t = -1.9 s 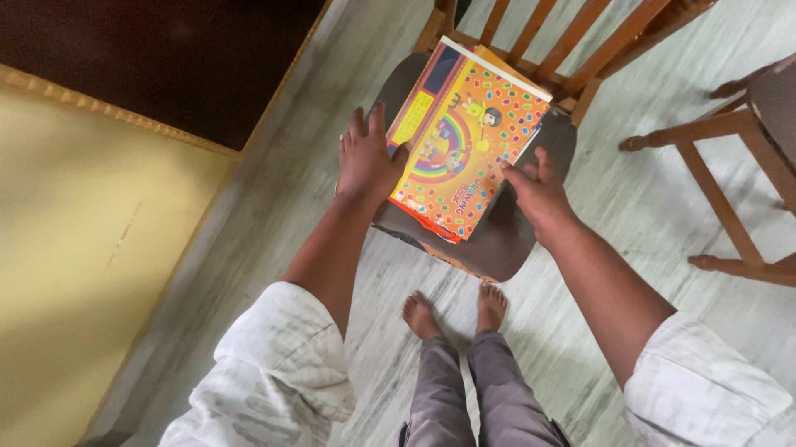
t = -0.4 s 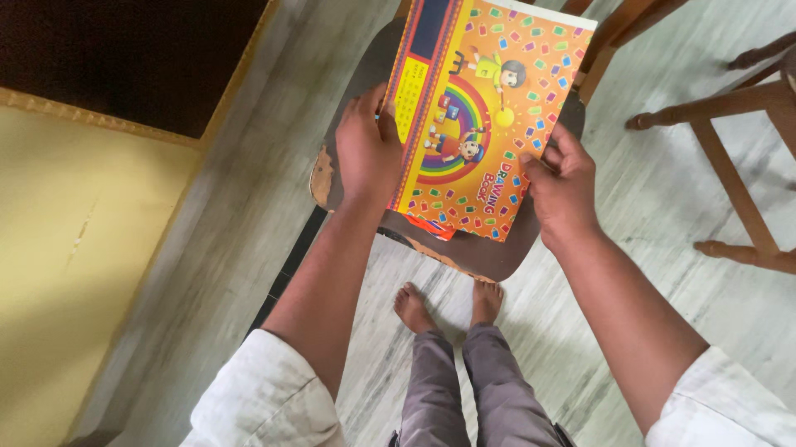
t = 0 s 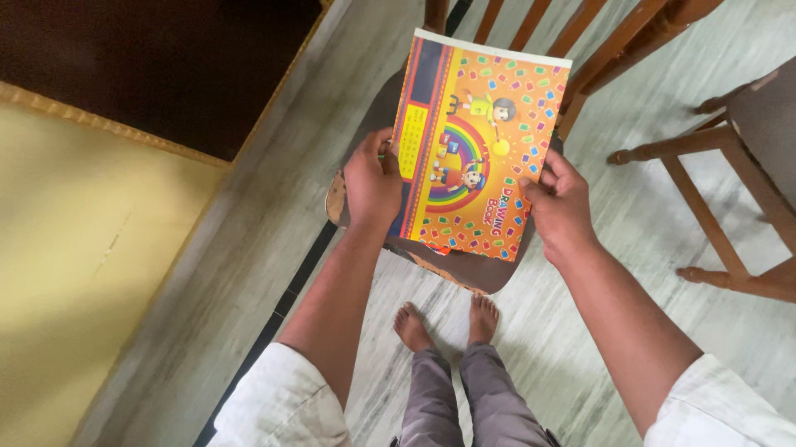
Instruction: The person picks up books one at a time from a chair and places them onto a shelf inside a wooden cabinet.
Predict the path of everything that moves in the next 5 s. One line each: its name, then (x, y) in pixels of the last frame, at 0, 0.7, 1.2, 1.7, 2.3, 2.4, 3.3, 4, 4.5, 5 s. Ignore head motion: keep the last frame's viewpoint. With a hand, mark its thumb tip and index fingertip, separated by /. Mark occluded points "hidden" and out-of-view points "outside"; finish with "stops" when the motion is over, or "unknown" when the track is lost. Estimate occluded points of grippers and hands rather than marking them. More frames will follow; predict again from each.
orange drawing book with rainbow cover: (476, 147) (469, 149) (463, 171) (449, 193) (443, 213) (438, 215) (343, 318) outside outside outside
left hand: (391, 150)/(391, 134) (379, 166)/(382, 145) (369, 195)/(369, 170) (354, 229)/(348, 203) (340, 269)/(331, 242) (339, 274)/(327, 250) (267, 423)/(243, 410) outside outside outside
right hand: (523, 180)/(527, 147) (531, 178)/(533, 136) (532, 203)/(535, 153) (529, 216)/(539, 160) (535, 232)/(532, 163) (530, 234)/(526, 168) (432, 293)/(398, 235) (337, 413)/(283, 360) outside outside

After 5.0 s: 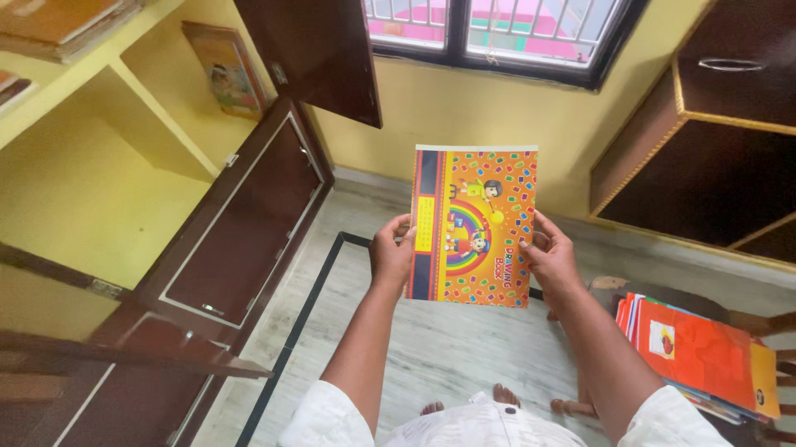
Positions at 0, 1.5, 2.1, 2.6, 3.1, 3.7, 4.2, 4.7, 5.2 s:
orange drawing book with rainbow cover: (473, 227) (414, 237) (342, 231) (305, 228) (274, 208) (242, 181) (225, 189) (169, 203) (142, 213)
left hand: (414, 229)/(412, 217) (363, 268)/(353, 257) (291, 266)/(282, 258) (257, 267)/(247, 261) (231, 247)/(220, 242) (209, 218)/(201, 217) (196, 230)/(186, 233) (144, 243)/(132, 241) (113, 248)/(105, 248)
right hand: (520, 243)/(528, 210) (466, 232)/(462, 190) (395, 219)/(388, 182) (354, 215)/(345, 181) (319, 192)/(312, 164) (283, 160)/(269, 137) (267, 168)/(246, 149) (207, 180)/(185, 162) (177, 191)/(164, 175)

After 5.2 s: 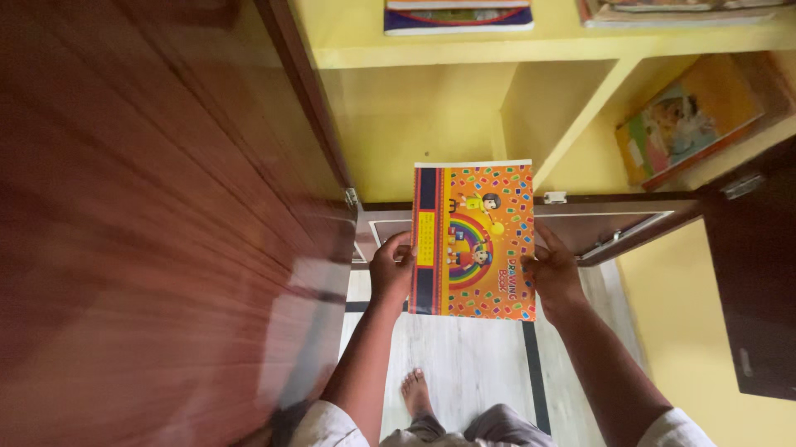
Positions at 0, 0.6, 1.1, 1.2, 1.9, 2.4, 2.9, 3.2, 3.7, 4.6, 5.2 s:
orange drawing book with rainbow cover: (473, 241) (450, 200) (434, 174) (431, 171) (421, 152) stops
left hand: (418, 247)/(413, 233) (404, 211)/(399, 200) (398, 183)/(395, 172) (395, 180)/(392, 169) (389, 160)/(379, 147) (397, 164)/(381, 154) (397, 165)/(378, 144) (404, 162)/(388, 144) (409, 161)/(398, 139) (424, 205)/(401, 185) (434, 231)/(414, 206)
right hand: (523, 260)/(533, 225) (488, 216)/(493, 189) (463, 185)/(463, 165) (460, 184)/(460, 167) (441, 166)/(454, 140) (439, 176)/(455, 149) (432, 170)/(453, 143) (430, 169)/(449, 143) (436, 164)/(446, 139) (445, 204)/(460, 178) (450, 230)/(470, 193)

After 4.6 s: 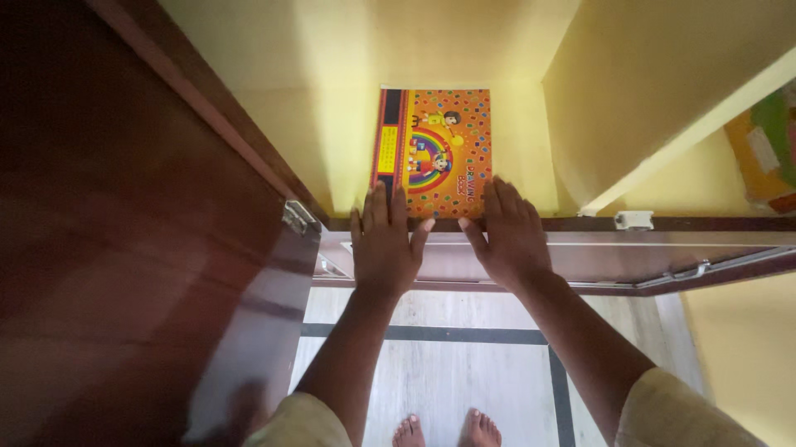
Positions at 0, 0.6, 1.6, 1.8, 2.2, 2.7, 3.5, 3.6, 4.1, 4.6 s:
left hand: (430, 223)/(396, 188) (441, 271)/(412, 225) (458, 285)/(404, 217) (463, 276)/(403, 199) (467, 256)/(390, 166) (461, 254)/(374, 154) (528, 357)/(450, 220) (545, 378)/(469, 238) outside/(557, 312) outside
right hand: (464, 222)/(493, 182) (470, 272)/(509, 209) (512, 292)/(571, 209) (527, 282)/(597, 189) (544, 277)/(634, 160) (577, 279)/(705, 145) (650, 357)/outside (682, 380)/outside outside outside

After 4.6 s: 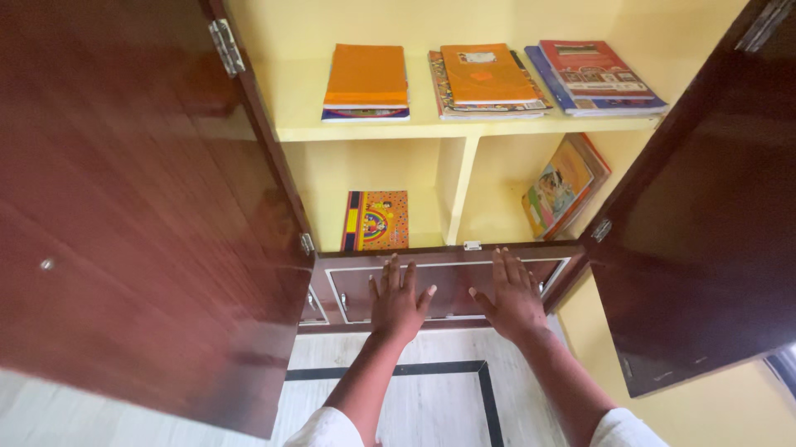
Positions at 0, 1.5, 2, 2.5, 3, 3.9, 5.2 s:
left hand: (432, 288)/(410, 262) (415, 371)/(396, 330) (400, 409)/(385, 360) outside/(409, 397) outside/(452, 443) outside outside
right hand: (474, 293)/(500, 250) (468, 376)/(509, 331) (459, 421)/(510, 380) outside/(547, 443) outside outside outside

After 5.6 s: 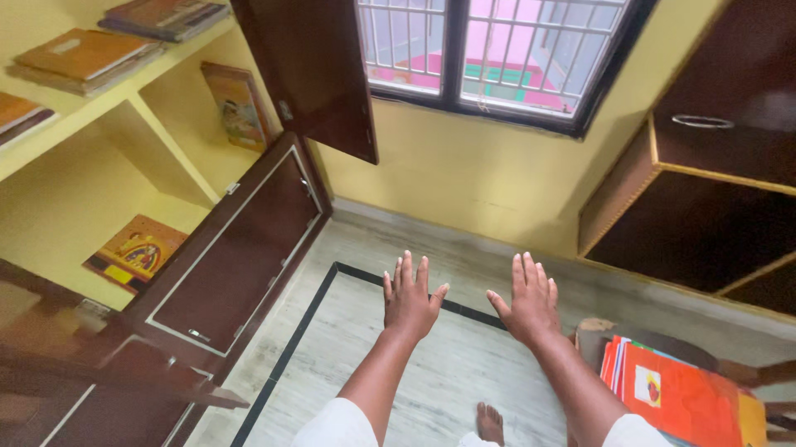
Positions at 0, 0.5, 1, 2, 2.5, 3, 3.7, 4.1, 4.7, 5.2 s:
left hand: (445, 287)/(422, 257) (482, 294)/(464, 261) (513, 307)/(495, 273) (581, 350)/(571, 310) (585, 319)/(586, 286) (606, 338)/(616, 307) (667, 390)/(675, 356) (682, 405)/(687, 372) (694, 389)/(696, 359) (689, 378)/(693, 355)
right hand: (490, 294)/(520, 255) (531, 316)/(568, 282) (555, 344)/(596, 314) (629, 395)/(703, 380) (628, 373)/(701, 372) (643, 389)/(720, 404) outside outside outside outside

